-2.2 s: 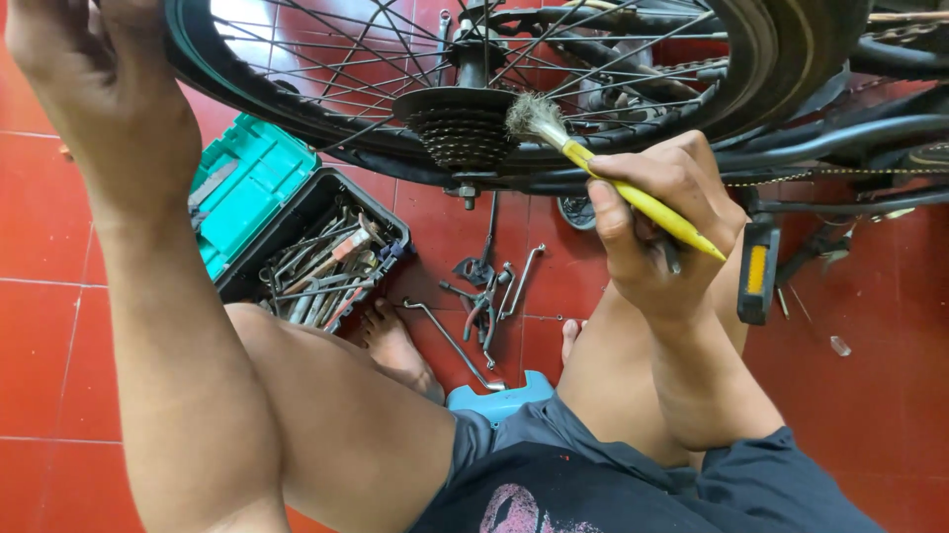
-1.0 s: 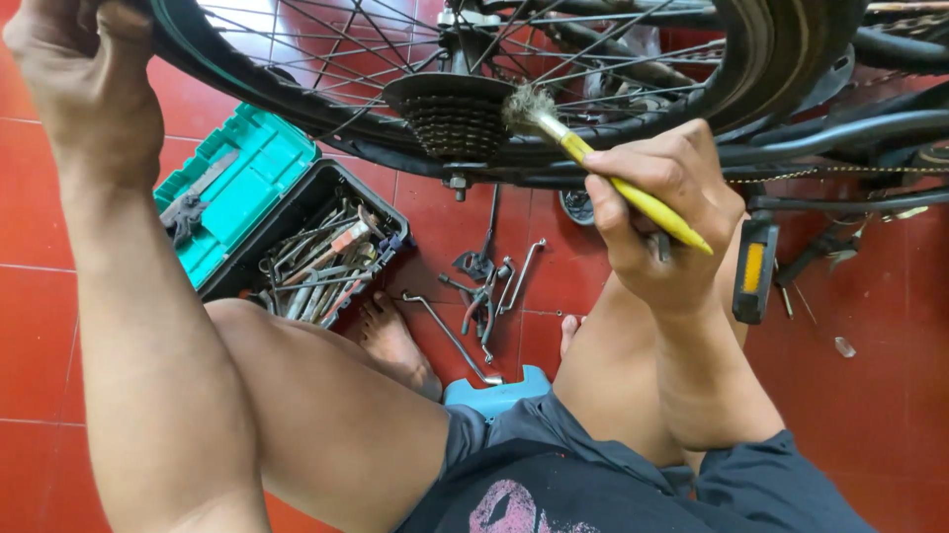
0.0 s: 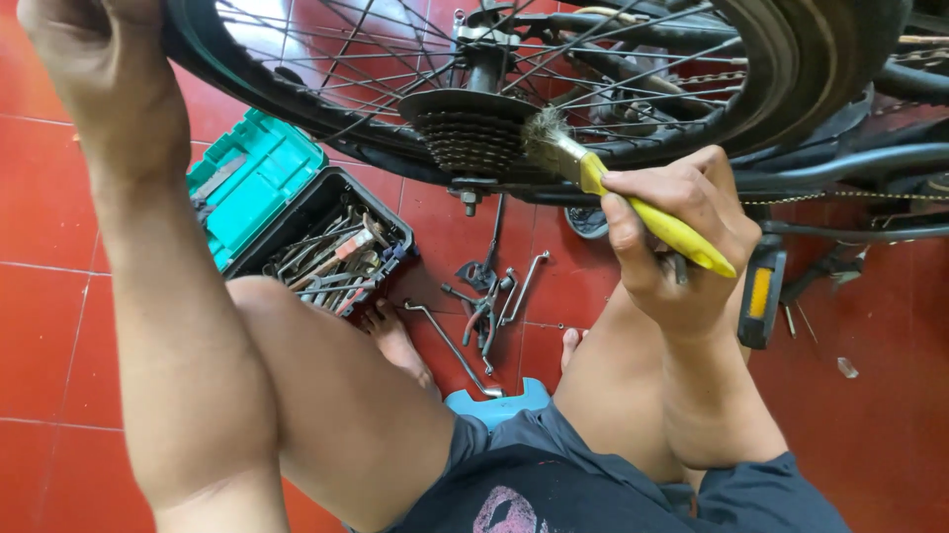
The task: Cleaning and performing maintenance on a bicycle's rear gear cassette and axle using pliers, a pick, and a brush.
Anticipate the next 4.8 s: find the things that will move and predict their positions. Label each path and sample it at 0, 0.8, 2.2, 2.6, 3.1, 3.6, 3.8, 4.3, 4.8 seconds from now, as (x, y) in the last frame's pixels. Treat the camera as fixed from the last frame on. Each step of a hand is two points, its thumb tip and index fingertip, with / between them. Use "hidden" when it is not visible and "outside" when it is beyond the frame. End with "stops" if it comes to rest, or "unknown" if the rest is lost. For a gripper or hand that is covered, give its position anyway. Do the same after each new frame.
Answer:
yellow-handled brush: (620, 192) (615, 186) (612, 195) (602, 186) (609, 182) (603, 190) (611, 187) (617, 187) (607, 183)
bicycle rear wheel with cassette: (483, 67) (483, 76) (454, 77) stops
thin black gear cable: (350, 129) hidden hidden hidden hidden hidden hidden hidden (371, 177)
left hand: outside (157, 21)/outside (346, 106)/(341, 103) (361, 148)/(387, 143) (369, 149)/(393, 152) (374, 162)/(401, 156) (408, 157)/(438, 145) (384, 171)/(415, 168) (331, 165)/(359, 165)
right hand: (609, 202)/(610, 184) (604, 204)/(609, 181) (599, 209)/(607, 189) (594, 198)/(603, 181) (607, 191)/(616, 168) (598, 200)/(606, 179) (608, 193)/(615, 173) (610, 191)/(620, 171) (600, 189)/(605, 166)

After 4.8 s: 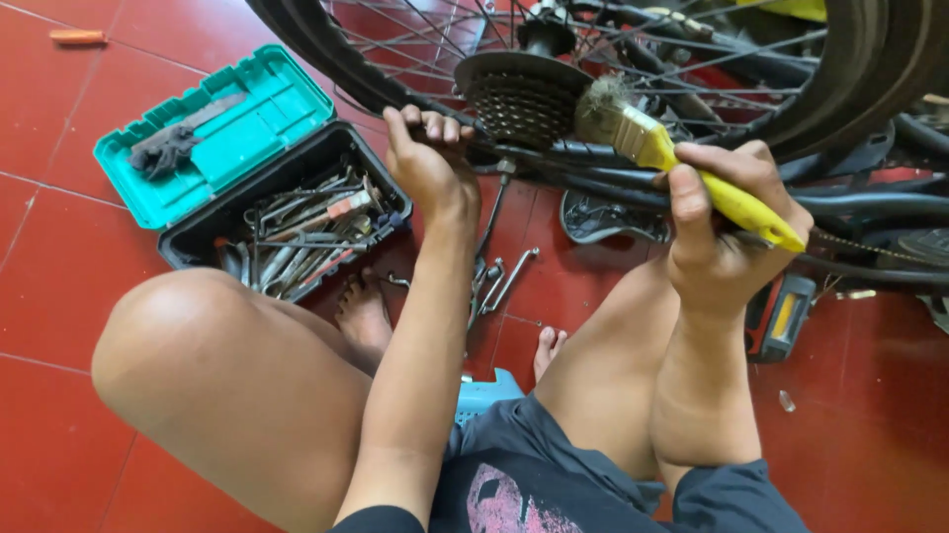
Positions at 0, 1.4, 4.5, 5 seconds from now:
yellow-handled brush: (685, 166) (701, 152) (679, 151) (687, 167)
bicycle rear wheel with cassette: (541, 41) (541, 41) hidden (561, 36)
thin black gear cable: (423, 130) (401, 140) (416, 105) (416, 105)
left hand: (384, 110)/(413, 116) (365, 97)/(381, 114) unknown
right hand: (677, 171)/(687, 149) (691, 157)/(702, 136) (669, 156)/(671, 143) (668, 184)/(684, 164)

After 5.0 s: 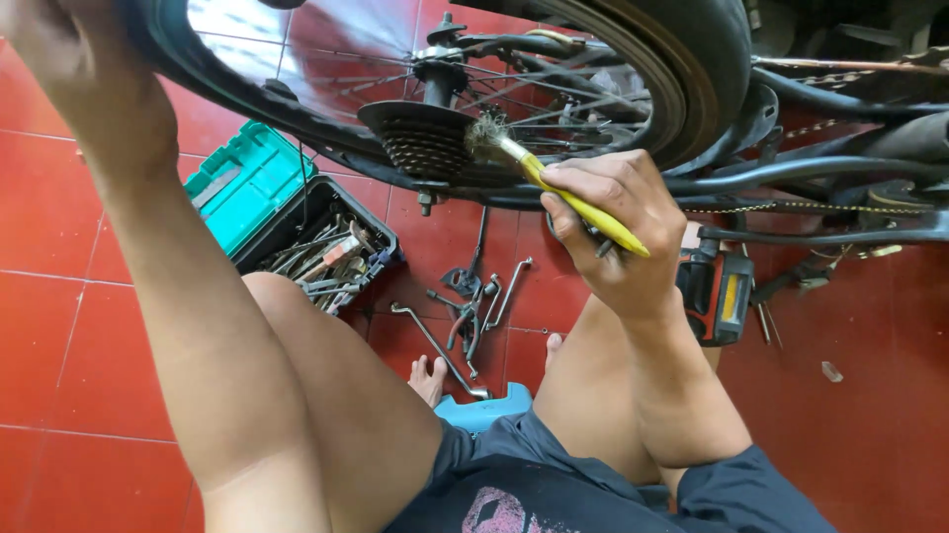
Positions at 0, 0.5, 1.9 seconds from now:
yellow-handled brush: (552, 181) (551, 194) (543, 208)
bicycle rear wheel with cassette: (437, 84) (436, 98) (420, 107)
left hand: outside (131, 49)/outside (440, 145)/(422, 134)
right hand: (542, 199)/(545, 179) (542, 210)/(544, 185) (535, 222)/(543, 203)

